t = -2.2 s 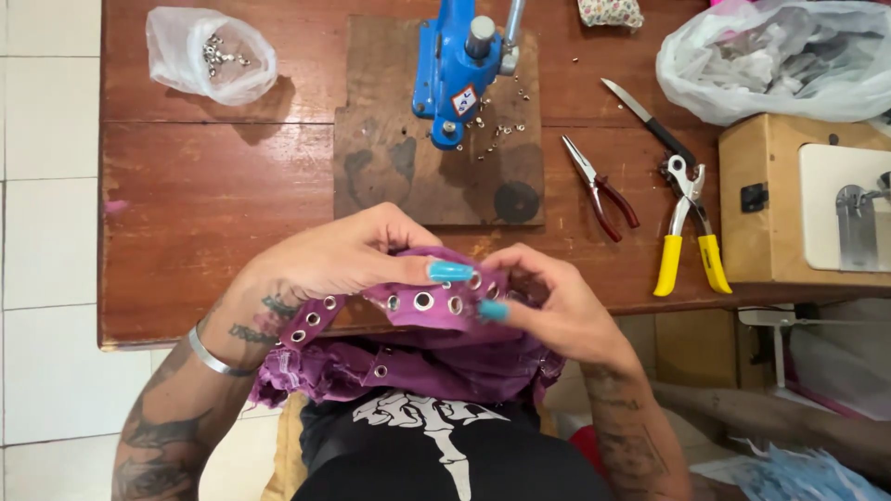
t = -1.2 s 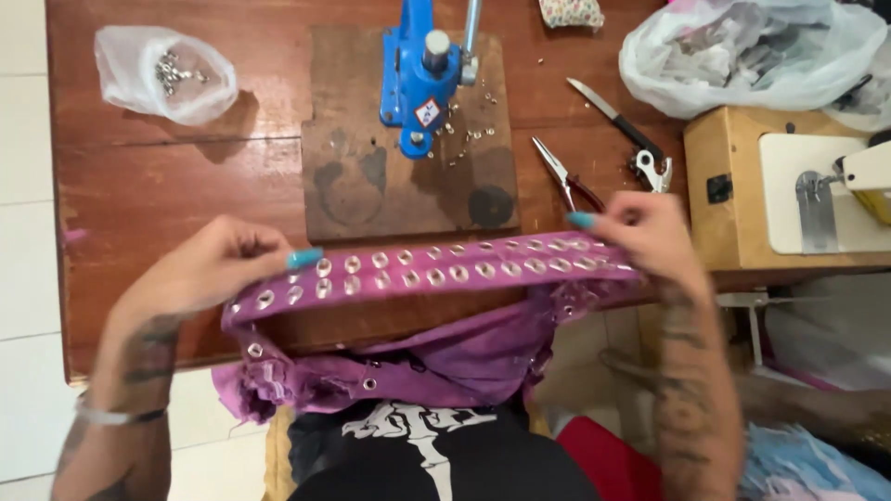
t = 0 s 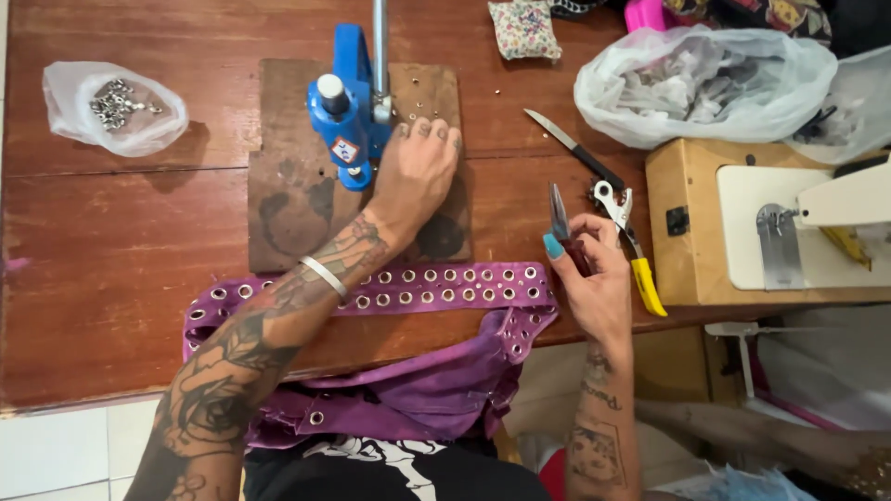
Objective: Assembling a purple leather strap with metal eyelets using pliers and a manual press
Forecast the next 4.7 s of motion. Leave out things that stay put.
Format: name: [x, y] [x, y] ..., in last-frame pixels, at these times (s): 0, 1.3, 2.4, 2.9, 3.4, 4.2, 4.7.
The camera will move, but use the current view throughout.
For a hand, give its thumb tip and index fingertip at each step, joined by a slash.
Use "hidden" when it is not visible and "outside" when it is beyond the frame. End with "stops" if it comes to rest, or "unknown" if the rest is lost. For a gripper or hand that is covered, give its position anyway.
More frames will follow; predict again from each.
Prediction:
red-handled needle-nose pliers: [565, 237] [564, 242] [434, 280] [483, 263] [489, 263] [385, 326] [390, 318]
left hand: [453, 147]/[449, 146] [381, 222]/[367, 233] [359, 238]/[361, 241] [428, 343]/[416, 337] [452, 343]/[454, 335] [342, 269]/[351, 271] [354, 277]/[365, 274]
right hand: [545, 247]/[563, 268] [556, 236]/[561, 259] [444, 295]/[455, 296] [475, 269]/[471, 282] [480, 269]/[474, 282] [391, 352]/[400, 373] [402, 346]/[408, 366]

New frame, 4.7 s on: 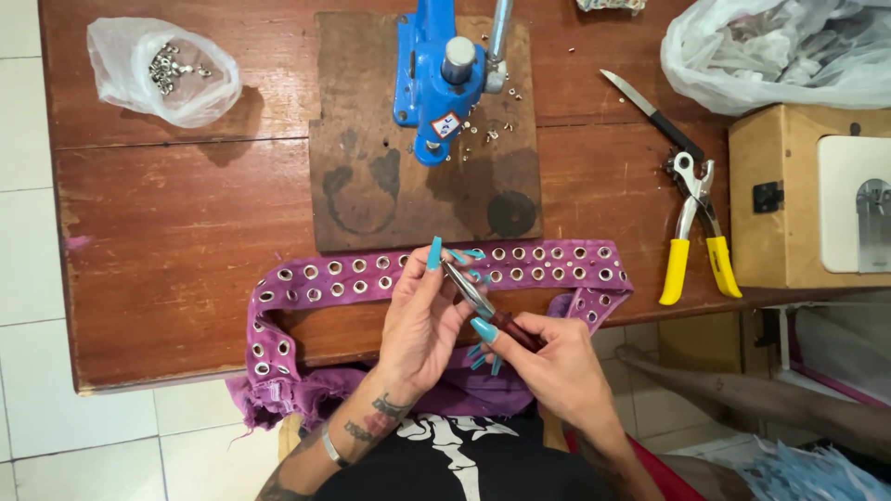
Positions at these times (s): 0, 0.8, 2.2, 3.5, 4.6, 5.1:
purple garment with eyelet strap: [452, 269] [452, 269] [452, 294] [453, 316] [446, 313] [455, 324]
red-handled needle-nose pliers: [490, 312] [540, 348] [510, 340] [515, 361] [529, 345] [510, 279]
small metal eyelet: [445, 263] [487, 310] hidden hidden hidden hidden
left hand: [437, 263]/[447, 259] [403, 313]/[418, 287] [462, 259]/[454, 268] [478, 283]/[449, 317] [471, 329]/[448, 339] [483, 352]/[463, 350]
right hand: [486, 334]/[493, 354] [552, 363]/[567, 364] [510, 346]/[541, 364] [504, 363]/[548, 395] [551, 340]/[565, 355] [488, 294]/[534, 309]

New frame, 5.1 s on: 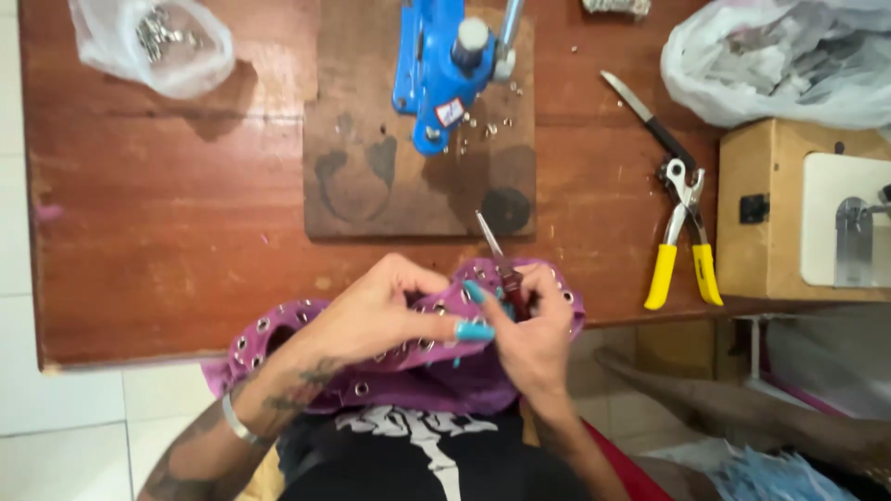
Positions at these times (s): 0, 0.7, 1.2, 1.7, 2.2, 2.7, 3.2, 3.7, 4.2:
purple garment with eyelet strap: [443, 313] [404, 268] [382, 283] [392, 285] [393, 283] [390, 289] [393, 304] [409, 302] [427, 298]
red-handled needle-nose pliers: [505, 269] [572, 177] [616, 158] stops
left hand: [471, 342]/[450, 339] [404, 290]/[404, 281] [393, 307]/[382, 317] [402, 304]/[399, 303] [401, 308]/[403, 298] [400, 316]/[402, 311] [411, 335]/[418, 319] [422, 334]/[428, 315] [446, 326]/[447, 317]
right hand: [477, 285]/[522, 302] [558, 177]/[584, 180] [478, 150]/[499, 157] [524, 163]/[526, 175] [571, 157]/[579, 159] [551, 140]/[571, 143] [547, 140]/[543, 138] [575, 205]/[579, 198] [568, 253]/[574, 219]

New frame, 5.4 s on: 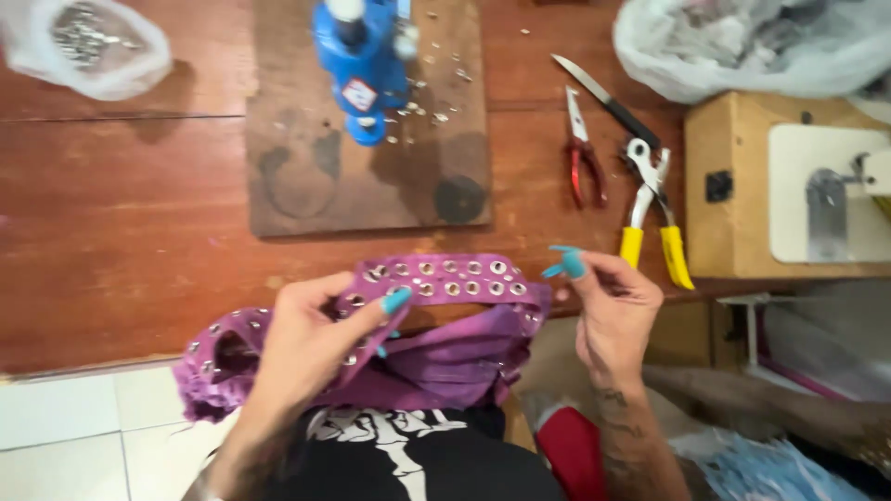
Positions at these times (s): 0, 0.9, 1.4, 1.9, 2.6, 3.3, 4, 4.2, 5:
purple garment with eyelet strap: [383, 283] [355, 272] [353, 272] [348, 286] [352, 285] [359, 295] [359, 301] [365, 332] [335, 124]
left hand: [413, 303]/[397, 309] [367, 285]/[334, 310] [367, 289]/[328, 315] [368, 307]/[355, 327] [361, 318]/[370, 326] [352, 350]/[371, 354] [390, 342]/[370, 362] [387, 356]/[364, 372] [262, 102]/[262, 116]
right hand: [569, 257]/[575, 252] [404, 285]/[406, 280] [396, 284]/[396, 281] [372, 310]/[376, 299] [370, 313]/[378, 305] [385, 315]/[380, 311] [389, 325]/[391, 317] [412, 312]/[405, 288] [403, 89]/[415, 110]

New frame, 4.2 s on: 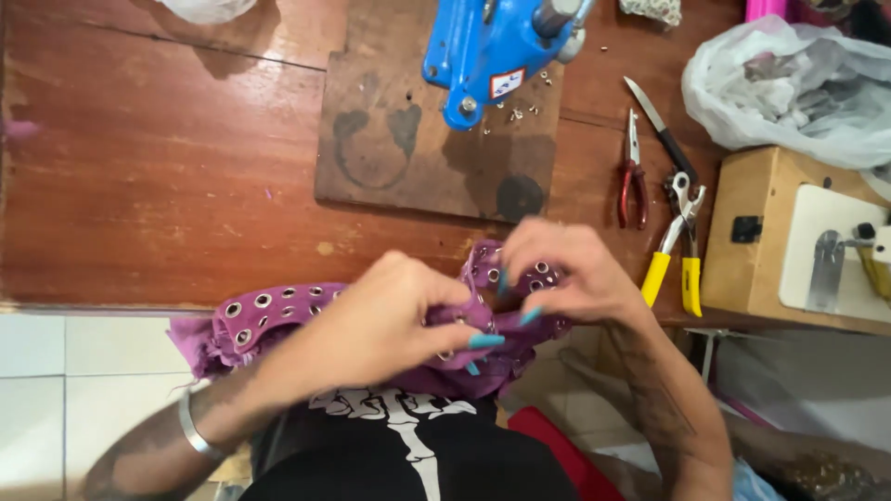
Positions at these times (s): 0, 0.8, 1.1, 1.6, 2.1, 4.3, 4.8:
purple garment with eyelet strap: [466, 313] [453, 99] [450, 101] [450, 101] [451, 106] [491, 133] [476, 132]
metal lever of the blue press: outside outside outside outside outside hidden [566, 212]
left hand: [487, 339]/[462, 352] [399, 64]/[392, 78] [408, 68]/[402, 80] [407, 77]/[404, 88] [407, 108]/[407, 83] [471, 121]/[478, 98] [467, 123]/[471, 93]
right hand: [524, 301]/[506, 277] [513, 80]/[519, 103] [513, 98]/[529, 113] [503, 102]/[521, 113] [501, 103]/[522, 109] unknown

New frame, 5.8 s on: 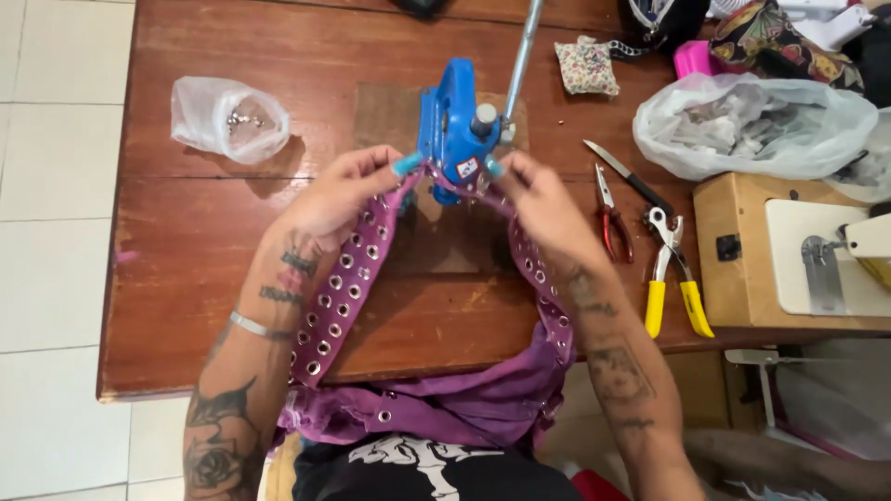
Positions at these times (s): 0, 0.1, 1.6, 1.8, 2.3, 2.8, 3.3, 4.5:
purple garment with eyelet strap: [443, 181] [445, 187] [458, 288] [458, 288] [458, 288] [458, 288] [465, 286] [460, 268]
left hand: [409, 172]/[405, 180] [409, 166]/[403, 182] [365, 282]/[333, 239] [392, 263]/[374, 199] [376, 281]/[376, 254] [462, 307]/[446, 287] [457, 302]/[451, 293] [457, 281]/[442, 256]
right hand: [492, 180]/[486, 188] [500, 173]/[495, 183] [564, 268]/[575, 238] [502, 262]/[512, 218] [510, 275]/[524, 241] [517, 326]/[512, 290] [519, 322]/[515, 292] [590, 220]/[633, 214]

